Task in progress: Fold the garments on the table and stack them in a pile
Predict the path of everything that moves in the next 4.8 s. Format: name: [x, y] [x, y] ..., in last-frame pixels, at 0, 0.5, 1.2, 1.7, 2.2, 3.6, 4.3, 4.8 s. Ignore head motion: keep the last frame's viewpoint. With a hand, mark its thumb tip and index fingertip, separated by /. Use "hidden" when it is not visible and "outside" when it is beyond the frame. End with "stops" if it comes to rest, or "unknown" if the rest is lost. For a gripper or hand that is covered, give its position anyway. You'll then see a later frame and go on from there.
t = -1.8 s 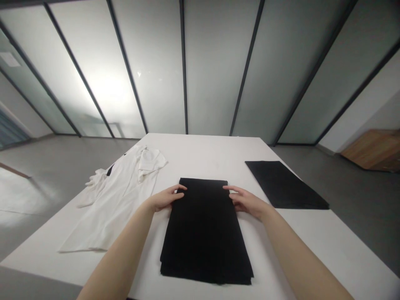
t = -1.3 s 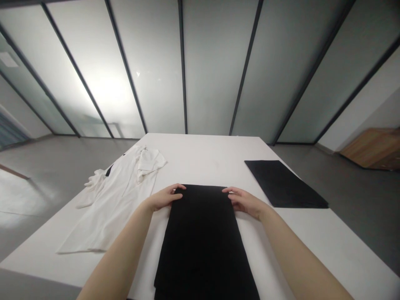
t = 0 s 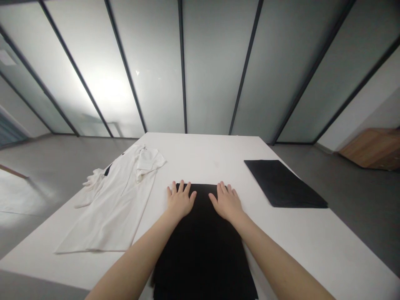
black folded garment: [202, 239] [202, 239] [202, 239] [202, 238] [202, 239] [206, 230] [206, 228] [207, 241]
left hand: [195, 193]/[191, 183] [198, 197]/[197, 186] [173, 185]/[171, 184] [179, 186]/[176, 194] [181, 186]/[177, 187] [186, 186]/[187, 191] [188, 187]/[191, 186] [183, 201]/[186, 196]
right hand: [209, 195]/[215, 184] [201, 202]/[201, 189] [223, 189]/[226, 186] [223, 188]/[225, 193] [221, 188]/[223, 192] [226, 192]/[225, 192] [223, 188]/[217, 190] [230, 205]/[221, 197]

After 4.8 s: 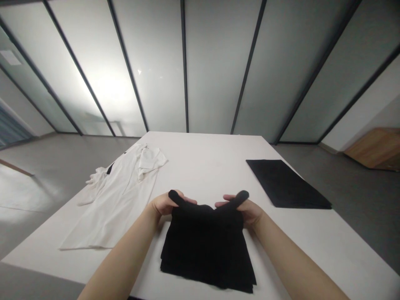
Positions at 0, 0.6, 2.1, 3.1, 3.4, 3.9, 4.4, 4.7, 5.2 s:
black folded garment: [208, 240] [205, 232] [204, 215] [206, 208] [205, 213] [202, 235] [207, 202] [210, 201] [206, 193]
left hand: [185, 200]/[187, 195] [177, 197]/[179, 193] [183, 187]/[186, 182] [184, 193]/[185, 191] [183, 189]/[186, 187] [173, 210]/[167, 209] [183, 180]/[182, 174] [192, 197]/[194, 190] [187, 186]/[185, 175]
right hand: [231, 204]/[223, 196] [228, 203]/[224, 196] [224, 192]/[219, 182] [224, 192]/[219, 192] [223, 190]/[216, 187] [223, 210]/[218, 213] [229, 181]/[223, 180] [227, 189]/[223, 184] [225, 188]/[222, 186]

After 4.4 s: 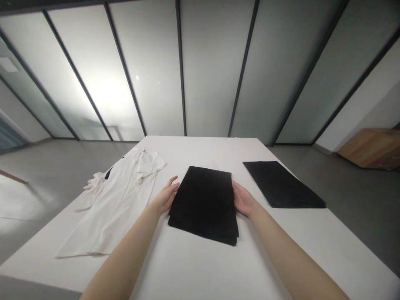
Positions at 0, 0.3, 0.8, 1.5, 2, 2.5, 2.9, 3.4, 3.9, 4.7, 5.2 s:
black folded garment: [206, 204] [208, 203] [204, 196] [207, 201] [187, 187] [200, 188] [201, 189] [205, 193] [208, 211] [227, 172] [280, 176]
left hand: [181, 183]/[180, 177] [190, 200]/[193, 193] [185, 188]/[183, 178] [190, 191]/[192, 184] [171, 181]/[164, 175] [201, 207]/[206, 206] [185, 192]/[184, 186] [171, 187]/[170, 182] [171, 216]/[176, 212] [172, 193]/[177, 187] [172, 194]/[178, 189]
right hand: [227, 182]/[221, 182] [225, 191]/[221, 186] [223, 189]/[220, 188] [225, 200]/[219, 194] [221, 189]/[218, 184] [231, 181]/[233, 176] [222, 187]/[221, 185] [227, 192]/[224, 187] [232, 200]/[228, 200] [245, 153]/[239, 154] [306, 171]/[297, 161]

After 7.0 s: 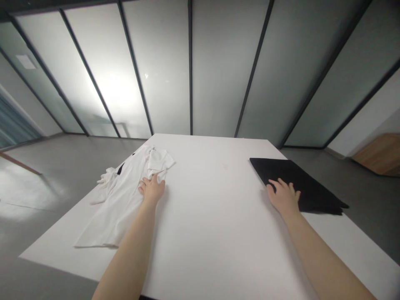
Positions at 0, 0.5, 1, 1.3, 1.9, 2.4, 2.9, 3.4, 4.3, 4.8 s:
white T-shirt: [129, 197] [138, 195] [146, 197] [146, 196] [166, 194] [177, 199] [185, 193] [186, 194] [207, 195] [208, 192]
left hand: [163, 182]/[156, 175] [180, 182]/[181, 175] [182, 188]/[173, 179] [179, 187]/[175, 183] [203, 205]/[209, 203] [199, 198]/[199, 190] [169, 185]/[163, 177] [174, 186]/[170, 176] [175, 185]/[169, 178] [170, 191]/[177, 181]
right hand: [268, 185]/[268, 181] [242, 191]/[237, 188] [243, 192]/[237, 191] [243, 192]/[236, 191] [236, 195]/[229, 189] [232, 202]/[228, 206] [247, 185]/[247, 189] [223, 208]/[215, 199] [238, 191]/[232, 185] [239, 196]/[231, 190]

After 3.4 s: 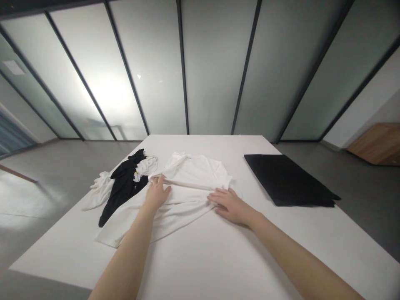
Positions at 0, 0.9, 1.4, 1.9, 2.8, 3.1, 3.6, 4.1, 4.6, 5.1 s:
white T-shirt: [179, 195] [200, 195] [202, 192] [202, 191] [202, 189] [202, 190] [201, 190] [201, 207] [203, 208] [204, 216]
left hand: [168, 187]/[164, 177] [170, 186]/[164, 179] [164, 192]/[171, 182] [162, 185]/[161, 181] [152, 191]/[157, 184] [161, 185]/[161, 184] [184, 220]/[184, 213] [187, 208]/[185, 205] [193, 198]/[191, 187] [194, 244]/[186, 225]
right hand: [217, 207]/[209, 198] [232, 189]/[226, 183] [233, 194]/[226, 188] [241, 190]/[237, 183] [248, 183]/[244, 182] [240, 184]/[237, 181] [222, 221]/[217, 217] [214, 216]/[212, 217] [214, 204]/[213, 190] [220, 234]/[217, 215]

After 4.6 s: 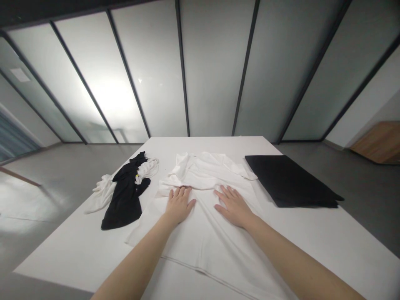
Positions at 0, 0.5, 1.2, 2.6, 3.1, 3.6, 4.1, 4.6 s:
white T-shirt: [204, 210] [205, 218] [203, 211] [210, 231] [209, 221] [212, 222] stops
left hand: [194, 200]/[192, 189] [195, 246]/[187, 227] [192, 182]/[189, 178] [207, 215]/[200, 200] [180, 182]/[178, 177] [166, 180]/[164, 176] [167, 180]/[166, 178] [167, 180]/[167, 178]
right hand: [215, 206]/[214, 192] [222, 236]/[218, 217] [210, 184]/[211, 175] [218, 209]/[219, 200] [234, 180]/[238, 176] [260, 181]/[267, 178] [252, 175]/[258, 180] [273, 162]/[279, 161]

